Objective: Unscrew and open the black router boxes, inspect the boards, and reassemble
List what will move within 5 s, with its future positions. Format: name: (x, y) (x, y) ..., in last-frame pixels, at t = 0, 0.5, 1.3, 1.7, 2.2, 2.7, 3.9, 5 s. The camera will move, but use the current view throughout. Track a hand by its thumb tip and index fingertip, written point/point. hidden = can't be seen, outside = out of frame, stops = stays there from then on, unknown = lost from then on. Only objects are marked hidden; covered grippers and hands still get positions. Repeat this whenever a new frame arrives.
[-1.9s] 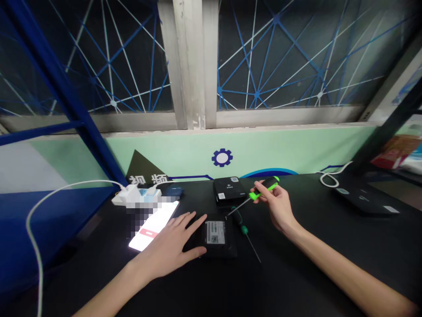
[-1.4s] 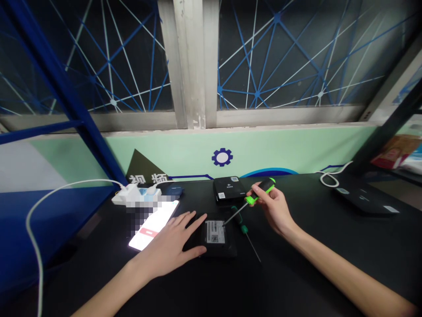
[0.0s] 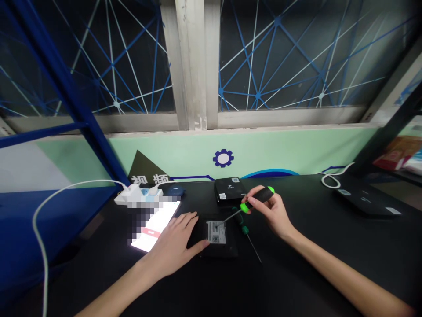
screwdriver with bright green and black handle: (250, 204) (251, 207) (230, 197) (231, 198) (231, 199) (229, 196) stops
left hand: (205, 242)/(201, 217) (199, 227)/(203, 217) (205, 231)/(210, 214) (204, 233)/(209, 215) (205, 229)/(211, 213) stops
right hand: (250, 199)/(249, 199) (249, 205)/(249, 204) (223, 196)/(226, 195) (225, 200)/(224, 201) (231, 205)/(222, 200) (227, 204)/(221, 205) (229, 199)/(223, 212) (225, 203)/(219, 210)

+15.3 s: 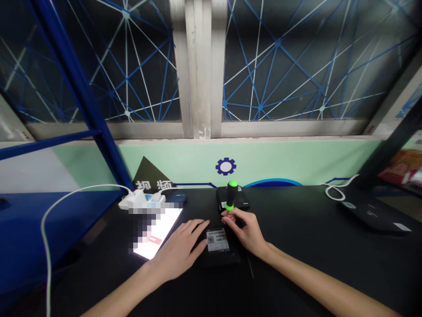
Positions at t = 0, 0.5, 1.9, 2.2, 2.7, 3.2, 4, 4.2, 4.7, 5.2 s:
screwdriver with bright green and black handle: (229, 205) (230, 205) (227, 202) (227, 203) (236, 202) (239, 201) (237, 203) (232, 204) (233, 204) (229, 206)
left hand: (207, 241)/(212, 222) (207, 241)/(213, 221) (207, 241)/(212, 222) (207, 241)/(212, 222) (206, 241)/(216, 228) (201, 232)/(206, 230) (205, 239)/(209, 218) stops

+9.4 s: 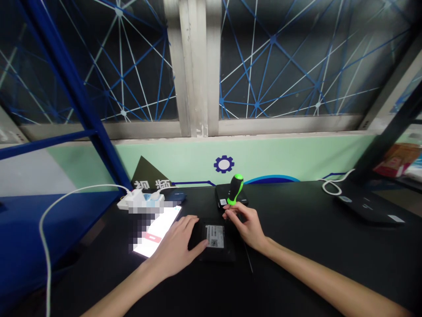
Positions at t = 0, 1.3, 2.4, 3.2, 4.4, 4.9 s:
left hand: (206, 240)/(201, 220) (208, 238)/(210, 223) (205, 235)/(206, 216) stops
right hand: (228, 211)/(225, 211) (227, 216)/(224, 220) (227, 216)/(223, 215) stops

